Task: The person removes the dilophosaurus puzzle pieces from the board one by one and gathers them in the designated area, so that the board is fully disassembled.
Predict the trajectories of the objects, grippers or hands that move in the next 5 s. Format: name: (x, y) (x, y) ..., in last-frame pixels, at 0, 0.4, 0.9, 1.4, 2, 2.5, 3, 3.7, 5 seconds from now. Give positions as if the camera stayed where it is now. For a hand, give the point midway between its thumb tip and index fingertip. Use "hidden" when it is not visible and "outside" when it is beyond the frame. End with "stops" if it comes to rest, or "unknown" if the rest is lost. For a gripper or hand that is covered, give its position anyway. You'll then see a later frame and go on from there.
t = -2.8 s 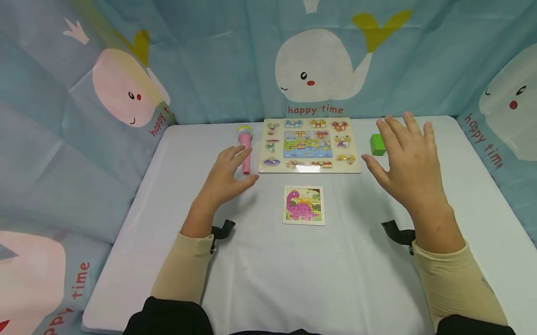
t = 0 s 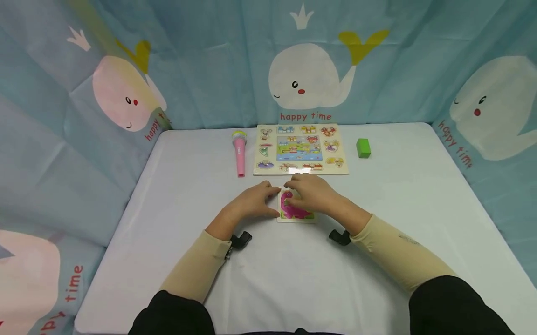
jigsaw piece with pink dinosaur head: (286, 195) (285, 195) (286, 196) (287, 195) (287, 193) (287, 188) (302, 181) (328, 181) (330, 193)
right hand: (281, 195) (282, 197) (281, 196) (282, 195) (283, 195) (284, 190) (300, 182) (327, 181) (327, 193)

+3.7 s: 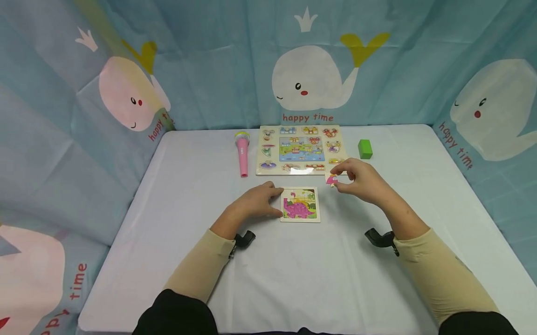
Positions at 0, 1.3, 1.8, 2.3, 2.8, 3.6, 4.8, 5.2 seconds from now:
jigsaw piece with pink dinosaur head: (331, 181) (332, 193) stops
right hand: (330, 181) (330, 193) (324, 188) (311, 187) (298, 191) (297, 196) (295, 192) (297, 186)

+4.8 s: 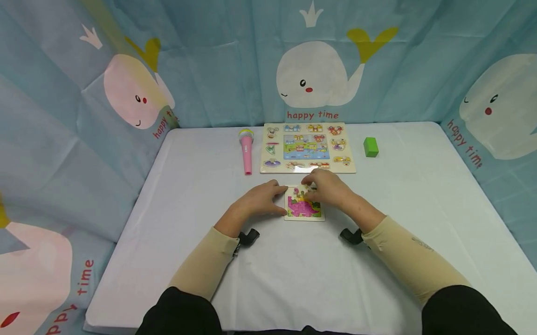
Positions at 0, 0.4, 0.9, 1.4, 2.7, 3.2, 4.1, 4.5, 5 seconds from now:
cream jigsaw piece with pink tab: (303, 190) (304, 183) (318, 173) (334, 173) (357, 188) (354, 190) hidden hidden hidden
right hand: (299, 191) (301, 185) (318, 175) (336, 175) (356, 189) (354, 191) (331, 185) (318, 190) (313, 195)

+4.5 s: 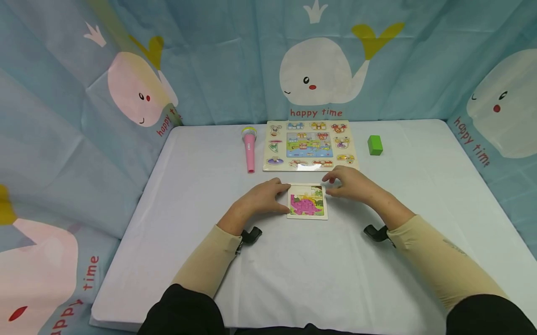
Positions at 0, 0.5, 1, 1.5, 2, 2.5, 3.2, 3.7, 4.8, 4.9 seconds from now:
jigsaw piece with green foliage: (317, 191) (318, 191) (317, 192) (316, 191) (315, 190) (321, 184) (343, 176) (365, 175) (379, 187) (379, 187)
right hand: (321, 188) (316, 193) (315, 192) (314, 192) (314, 190) (320, 183) (343, 177) (365, 175) (380, 187) (379, 187)

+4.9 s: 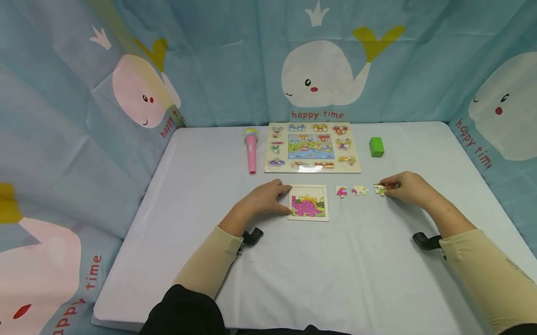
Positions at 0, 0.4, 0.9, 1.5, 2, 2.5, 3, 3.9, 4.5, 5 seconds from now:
jigsaw piece with pink dinosaur neck: (298, 202) (298, 202) (298, 202) (298, 202) (298, 202) (298, 202) (298, 201) (297, 200) (305, 192) (319, 188)
right hand: (381, 189) (377, 185) (358, 182) (336, 187) (315, 191) (300, 200) (296, 202) (296, 202) (303, 195) (318, 190)

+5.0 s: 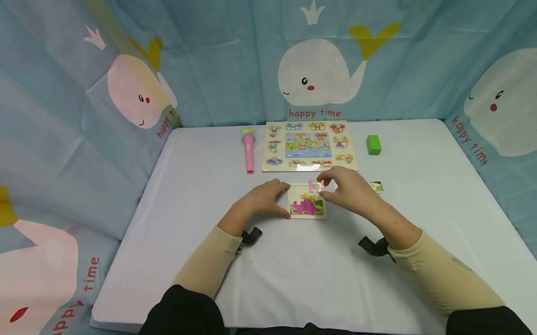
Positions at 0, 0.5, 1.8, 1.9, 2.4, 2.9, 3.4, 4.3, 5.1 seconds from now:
jigsaw piece with pink dinosaur neck: (316, 186) (333, 185) (343, 202) (343, 202) (342, 203) (342, 203) hidden hidden hidden
right hand: (315, 189) (332, 186) (342, 204) (342, 205) (340, 198) (327, 193) (308, 197) (301, 201) (305, 196)

